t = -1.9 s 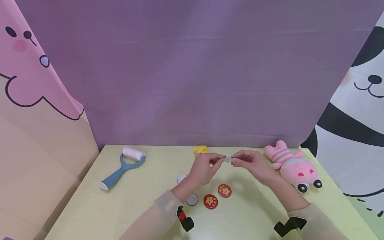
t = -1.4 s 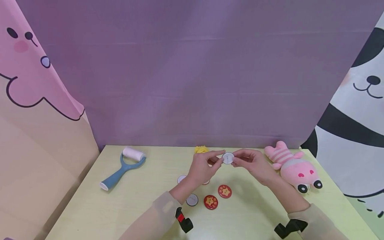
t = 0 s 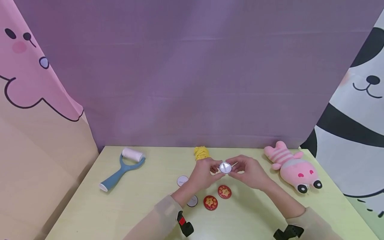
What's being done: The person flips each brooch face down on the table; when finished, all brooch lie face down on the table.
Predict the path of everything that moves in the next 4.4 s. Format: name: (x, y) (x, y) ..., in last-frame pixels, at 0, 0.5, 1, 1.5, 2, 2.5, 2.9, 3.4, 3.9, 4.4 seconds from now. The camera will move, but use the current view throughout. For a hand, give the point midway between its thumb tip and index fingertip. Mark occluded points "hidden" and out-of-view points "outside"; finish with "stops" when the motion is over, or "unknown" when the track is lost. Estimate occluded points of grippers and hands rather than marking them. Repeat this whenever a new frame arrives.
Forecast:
small round brooch with white back: (225, 167) (224, 173) (223, 174) stops
left hand: (231, 167) (230, 172) (228, 173) (227, 174) (227, 174) (227, 174) (226, 175) (227, 176) (231, 184) (230, 188)
right hand: (233, 167) (232, 171) (230, 173) (230, 174) (230, 174) (229, 175) (229, 175) (231, 174) (236, 181) (235, 188)

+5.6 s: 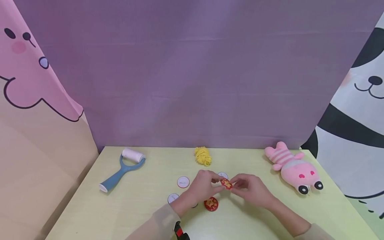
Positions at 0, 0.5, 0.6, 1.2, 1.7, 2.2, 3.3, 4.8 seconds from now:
red round brooch with gold star: (226, 184) (228, 175) (229, 174) (230, 175) (231, 177) (230, 179) (228, 186) (230, 191)
left hand: (232, 181) (233, 172) (233, 171) (232, 171) (233, 172) (233, 177) (232, 184) (233, 190)
right hand: (235, 184) (239, 177) (240, 176) (242, 173) (241, 173) (239, 175) (236, 185) (237, 190)

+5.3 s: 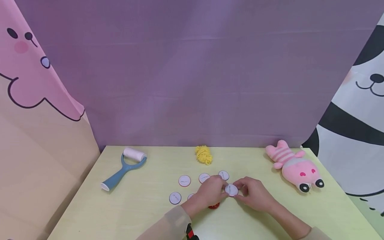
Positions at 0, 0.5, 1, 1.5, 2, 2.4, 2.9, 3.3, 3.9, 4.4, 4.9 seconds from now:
red round brooch with gold star: (214, 205) (214, 205) (214, 205) (214, 205) (212, 202) (213, 201) (215, 195) (217, 190) (217, 189) (217, 190) (215, 192)
left hand: (234, 189) (229, 187) (217, 194) (213, 198) (217, 199) (218, 197) (218, 187) stops
right hand: (238, 189) (237, 186) (228, 195) (222, 200) (222, 201) (223, 200) (226, 193) (227, 186) (225, 187) (224, 189) (223, 191)

